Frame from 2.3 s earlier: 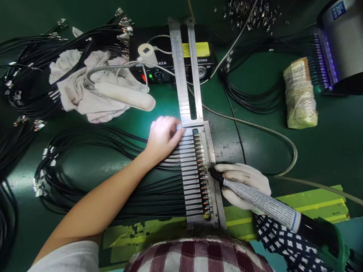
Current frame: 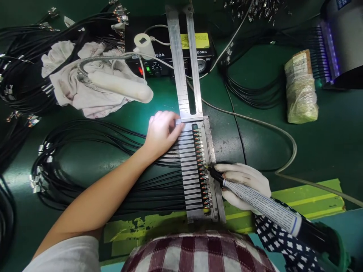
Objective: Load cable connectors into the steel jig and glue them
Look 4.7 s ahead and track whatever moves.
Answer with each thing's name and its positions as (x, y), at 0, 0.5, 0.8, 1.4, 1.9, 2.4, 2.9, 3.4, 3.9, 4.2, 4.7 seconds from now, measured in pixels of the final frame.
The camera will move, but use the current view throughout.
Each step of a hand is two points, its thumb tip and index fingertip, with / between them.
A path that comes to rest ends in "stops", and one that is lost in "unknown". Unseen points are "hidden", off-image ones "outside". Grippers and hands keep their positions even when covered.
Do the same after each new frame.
black glue syringe with white label: (279, 213) (278, 213) (281, 214) (279, 211) (287, 219) (282, 220) (283, 220) (285, 221) (282, 219) (282, 219) (285, 232)
right hand: (222, 189)/(222, 179) (221, 187)/(223, 178) (222, 189)/(223, 179) (222, 186)/(223, 177) (225, 188)/(228, 180) (223, 191)/(225, 182) (223, 192)/(226, 183) (225, 192)/(227, 185) (223, 191)/(225, 183) (224, 191)/(226, 182) (223, 199)/(226, 191)

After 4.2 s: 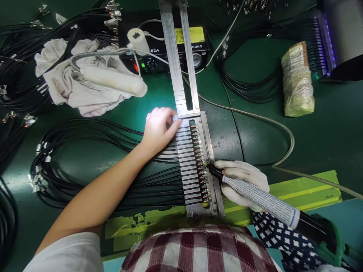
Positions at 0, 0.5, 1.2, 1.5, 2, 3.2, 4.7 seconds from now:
black glue syringe with white label: (277, 208) (281, 220) (282, 222) (282, 221) (283, 221) (293, 231) (286, 231)
right hand: (221, 184)/(223, 175) (221, 192)/(223, 184) (223, 193)/(225, 186) (223, 193)/(225, 185) (223, 193)/(225, 185) (227, 196)/(229, 188) (224, 199)/(226, 192)

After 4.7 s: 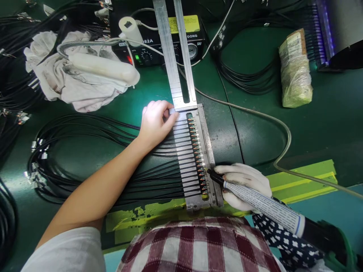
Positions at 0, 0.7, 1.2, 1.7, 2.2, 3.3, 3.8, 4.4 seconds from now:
black glue syringe with white label: (282, 215) (294, 227) (282, 221) (285, 225) (285, 225) (293, 242) (281, 233) (285, 238)
right hand: (222, 189)/(224, 181) (228, 193)/(228, 185) (222, 194)/(223, 185) (224, 194)/(225, 187) (224, 195)/(225, 188) (228, 204)/(229, 195) (221, 201)/(224, 193) (224, 204)/(225, 196)

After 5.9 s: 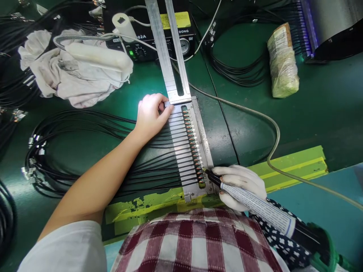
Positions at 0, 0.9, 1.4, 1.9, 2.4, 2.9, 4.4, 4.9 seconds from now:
black glue syringe with white label: (275, 216) (277, 216) (277, 216) (276, 215) (285, 229) (276, 224) (277, 223) (283, 236)
right hand: (219, 191)/(220, 182) (221, 192)/(221, 183) (220, 193)/(221, 183) (220, 190)/(221, 182) (225, 198)/(225, 189) (221, 196)/(221, 188) (221, 196)/(221, 187) (224, 205)/(224, 196)

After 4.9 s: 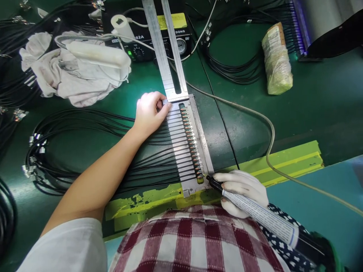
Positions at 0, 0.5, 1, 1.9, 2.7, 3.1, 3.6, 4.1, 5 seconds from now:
black glue syringe with white label: (277, 224) (275, 222) (278, 224) (275, 221) (277, 228) (279, 231) (279, 230) (277, 228) (331, 182)
left hand: (169, 105)/(166, 105) (169, 105)/(166, 105) (169, 105)/(166, 105) (169, 105)/(166, 104) (169, 106)/(166, 105) (169, 105)/(166, 105) (169, 106)/(166, 105) (169, 105)/(166, 104) (180, 101)/(173, 98)
right hand: (222, 198)/(221, 189) (220, 196)/(220, 187) (221, 198)/(221, 189) (220, 195)/(220, 186) (222, 201)/(221, 192) (222, 203)/(222, 194) (221, 204)/(221, 194) (222, 202)/(221, 192) (300, 171)/(289, 159)

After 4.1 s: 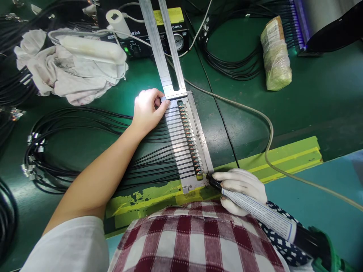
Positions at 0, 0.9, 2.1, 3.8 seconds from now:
black glue syringe with white label: (276, 221) outside hidden outside
tape-wrapped syringe holder: (276, 54) (276, 54) (207, 135) (229, 44)
left hand: (167, 103)/(164, 102) (178, 97)/(171, 95) (186, 164)/(198, 153) (163, 136)/(163, 123)
right hand: (221, 197)/(220, 188) (298, 165)/(287, 153) outside/(351, 84) (220, 37)/(233, 23)

